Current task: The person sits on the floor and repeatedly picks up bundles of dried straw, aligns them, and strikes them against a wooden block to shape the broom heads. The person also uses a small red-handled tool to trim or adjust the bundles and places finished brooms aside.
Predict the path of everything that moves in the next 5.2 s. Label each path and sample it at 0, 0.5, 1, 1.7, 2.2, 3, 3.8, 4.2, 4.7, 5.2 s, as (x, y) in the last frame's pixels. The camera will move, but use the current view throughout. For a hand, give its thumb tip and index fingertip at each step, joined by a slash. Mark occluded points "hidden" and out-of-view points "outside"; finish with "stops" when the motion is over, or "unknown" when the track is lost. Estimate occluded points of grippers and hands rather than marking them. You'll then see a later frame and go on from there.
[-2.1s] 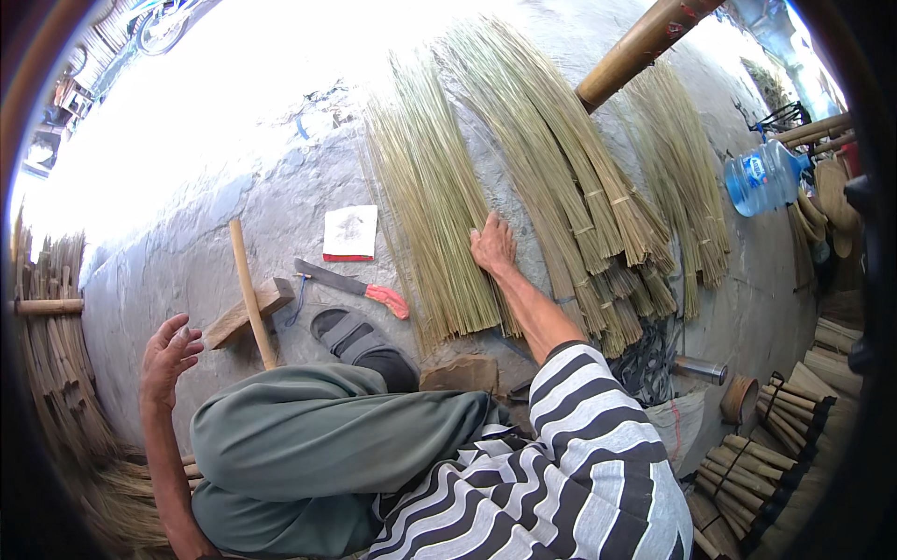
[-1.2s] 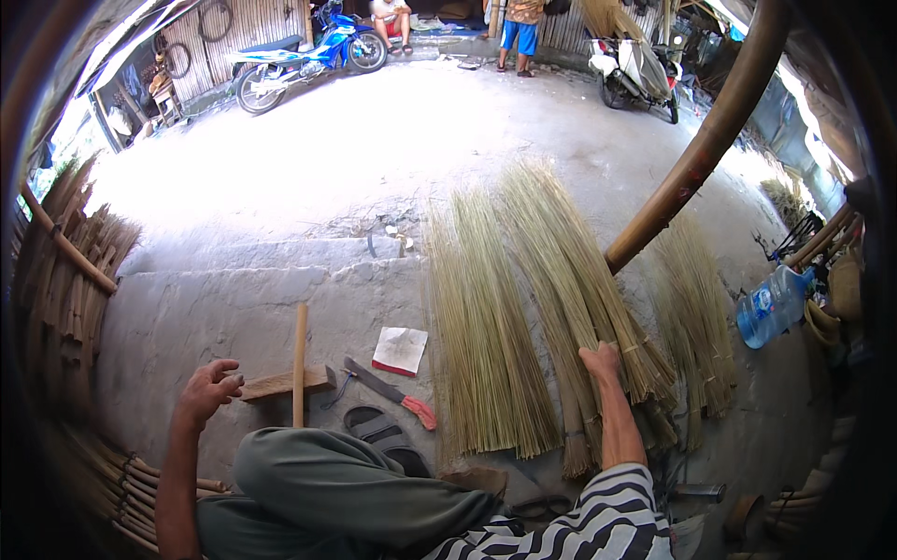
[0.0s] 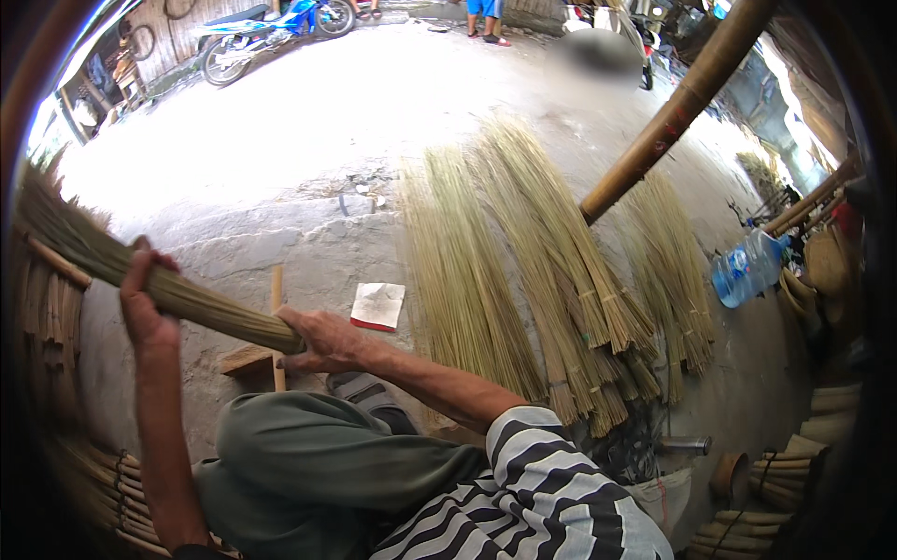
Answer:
greenish straw bundle: (147, 277) (151, 289) (174, 306) (166, 282) (250, 183) (187, 441) (267, 375) (263, 249) (423, 225) (316, 197)
left hand: (146, 248)/(148, 237) (101, 240)/(105, 244) (119, 249)/(127, 231) (190, 260)/(193, 234) (259, 307)/(227, 250) (260, 509)/(245, 508) (237, 455)/(231, 438) (173, 374)/(148, 336) (254, 440)/(240, 419) (198, 345)/(179, 316)
right hand: (285, 364)/(281, 324) (315, 351)/(315, 317) (280, 367)/(276, 327) (230, 348)/(228, 300) (204, 216)/(220, 194) (406, 364)/(415, 349) (266, 382)/(255, 376) (309, 257)/(324, 254) (425, 232)/(434, 232) (331, 194)/(333, 188)

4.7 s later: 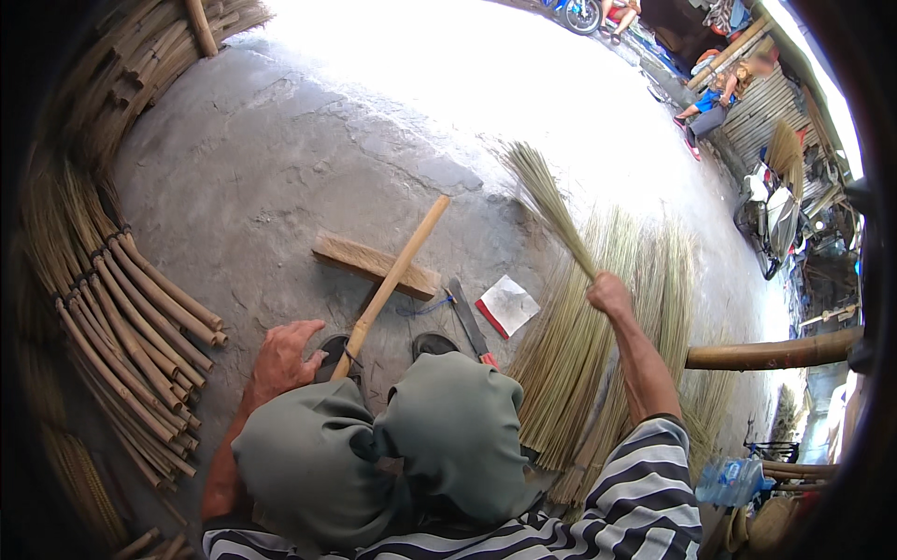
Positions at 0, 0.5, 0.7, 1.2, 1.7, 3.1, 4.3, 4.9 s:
greenish straw bundle: (594, 276) (612, 236) (546, 233) (141, 171) (125, 247) (691, 358) (654, 380) (733, 275)
left hand: (321, 357)/(319, 324) (399, 254)/(404, 202) (492, 241)/(533, 132) (163, 156)/(170, 147) (151, 224)/(157, 217) (475, 195)/(435, 164) (427, 258)/(410, 245) (544, 312)/(523, 296)
right hand: (594, 284)/(598, 288) (625, 231)/(627, 225) (585, 192)/(585, 193) (508, 286)/(426, 239) (565, 297)/(564, 267) (595, 308)/(603, 291) (610, 351)/(609, 343) (659, 227)/(661, 220)

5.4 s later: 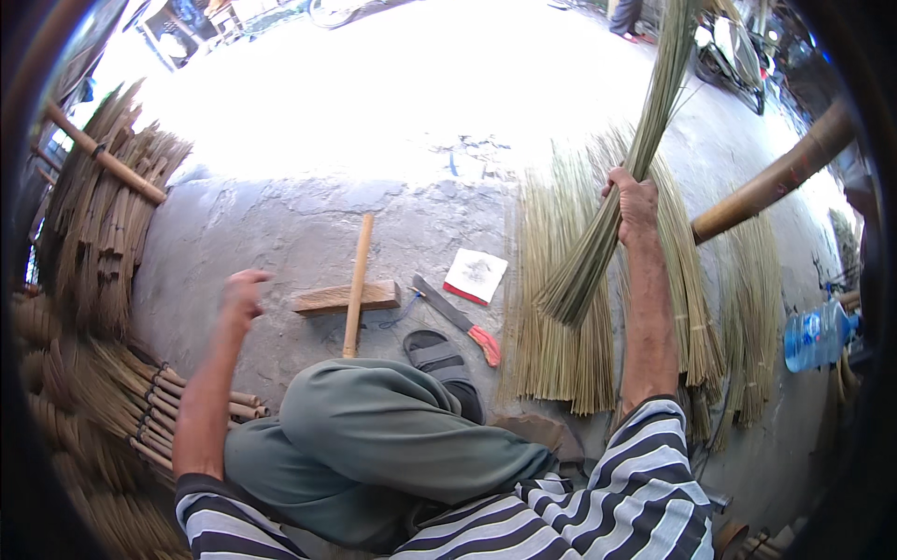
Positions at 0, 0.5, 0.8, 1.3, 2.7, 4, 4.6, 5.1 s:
greenish straw bundle: (638, 165) (595, 263) (606, 278) (606, 278) hidden hidden hidden hidden
yellow-green straw bundle: hidden hidden (646, 307) (646, 307) (629, 279) (242, 167) (299, 140) (424, 104)
single thin straw strand: (341, 219) (267, 223) (302, 207) hidden hidden hidden hidden hidden
left hand: (256, 274)/(267, 276) (261, 280)/(270, 291) (279, 278)/(287, 286) (311, 311)/(325, 302) (358, 273)/(359, 259) (256, 148)/(267, 157) (257, 180)/(266, 162) (400, 264)/(378, 223)
right hand: (607, 174)/(612, 171) (576, 287)/(591, 278) (565, 297)/(587, 289) (621, 354)/(638, 342) (626, 343)/(605, 330) (390, 314)/(388, 260) (410, 305)/(422, 280) (334, 214)/(370, 171)

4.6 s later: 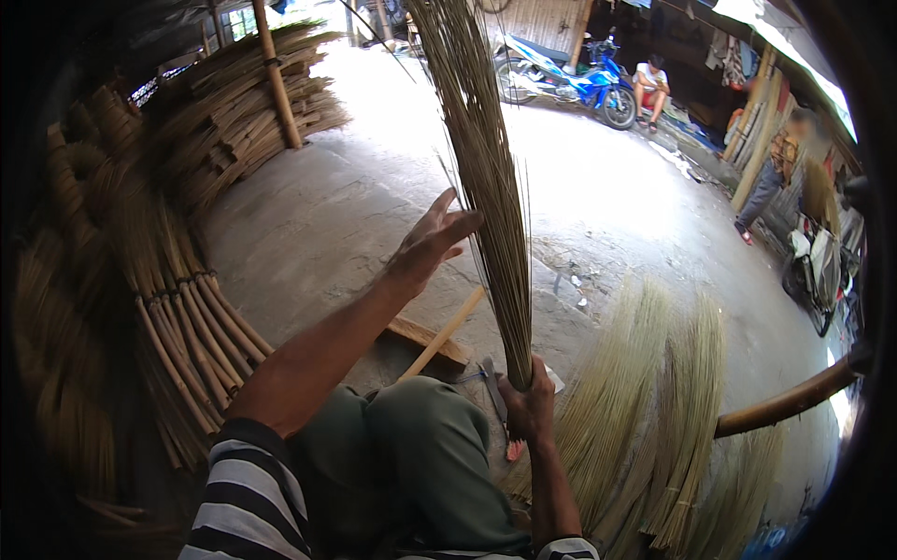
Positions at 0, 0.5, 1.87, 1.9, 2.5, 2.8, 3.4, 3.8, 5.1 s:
yellow-green straw bundle: (491, 203) (597, 239) (664, 313) (661, 310) (479, 269) (315, 261) (379, 267) (478, 345) (585, 285)
left hand: (479, 221)/(466, 203) (521, 343)/(514, 303) (517, 347)/(530, 264) (521, 345)/(533, 261) (344, 287)/(351, 272) (309, 293)/(303, 271) (365, 295)/(368, 277) (397, 325)/(405, 317) (513, 295)/(524, 234)
right hand: (502, 376)/(520, 363) (507, 280)/(541, 265) (652, 285)/(658, 286) (643, 284)/(650, 284) (730, 361)/(725, 364) (542, 464)/(548, 459) (495, 298)/(506, 247) (501, 365)/(507, 357) (593, 295)/(599, 293)

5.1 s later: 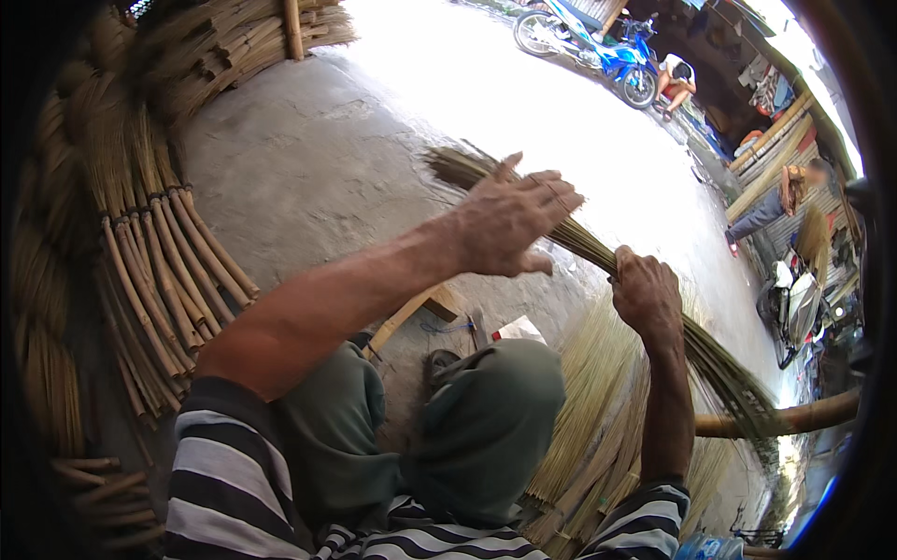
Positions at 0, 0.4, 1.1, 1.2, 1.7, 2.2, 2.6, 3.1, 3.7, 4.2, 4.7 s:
yellow-green straw bundle: (611, 262) (513, 199) (255, 153) (254, 169) (249, 184) (469, 181) (590, 349) (562, 392) (567, 396) (567, 396) hidden
left hand: (548, 259)/(576, 197) (485, 185)/(490, 180) (276, 142)/(278, 138) (278, 160)/(279, 157) (270, 170)/(267, 160) (497, 93)/(511, 86) (529, 236)/(501, 208) (504, 272)/(488, 254) (472, 259)/(465, 244) (474, 265)/(467, 249) (480, 264)/(472, 247)
right hand: (621, 276)/(627, 276) (567, 223)/(559, 194) (572, 375)/(571, 340) (569, 375)/(570, 339) (547, 373)/(555, 332) (459, 255)/(489, 226) (570, 355)/(576, 350) (542, 407)/(556, 410) (563, 449)/(582, 448) (572, 501)/(585, 504) (588, 489)/(586, 493)

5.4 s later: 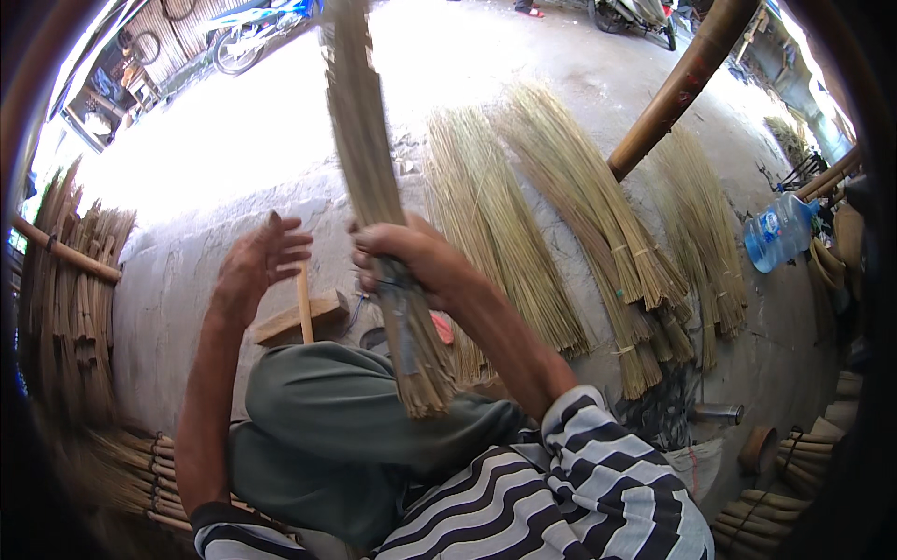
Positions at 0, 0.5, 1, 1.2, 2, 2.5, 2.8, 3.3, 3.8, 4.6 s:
brown straw bundle with dark tie: (371, 182) (161, 253) (127, 336) (132, 346) (138, 334) (110, 314) (103, 297) (113, 260) (136, 238) (291, 92)
single thin straw strand: hidden hidden (489, 199) (487, 187) (500, 117) (490, 17) hidden hidden hidden hidden
left hand: (269, 213)/(297, 224) (166, 221)/(166, 227) (118, 308)/(115, 313) (125, 325)/(122, 328) (136, 312)/(129, 309) (129, 284)/(122, 285) (135, 266)/(128, 268) (133, 229)/(131, 231) (142, 212)/(143, 211) (277, 258)/(244, 206)
right hand: (363, 235)/(352, 234) (291, 286)/(292, 249) (495, 206)/(495, 211) (487, 197)/(490, 206) (495, 128)/(490, 132) (507, 12)/(490, 11) (366, 74)/(378, 35) (285, 318)/(268, 260) (248, 309)/(237, 262) (218, 182)/(229, 171)

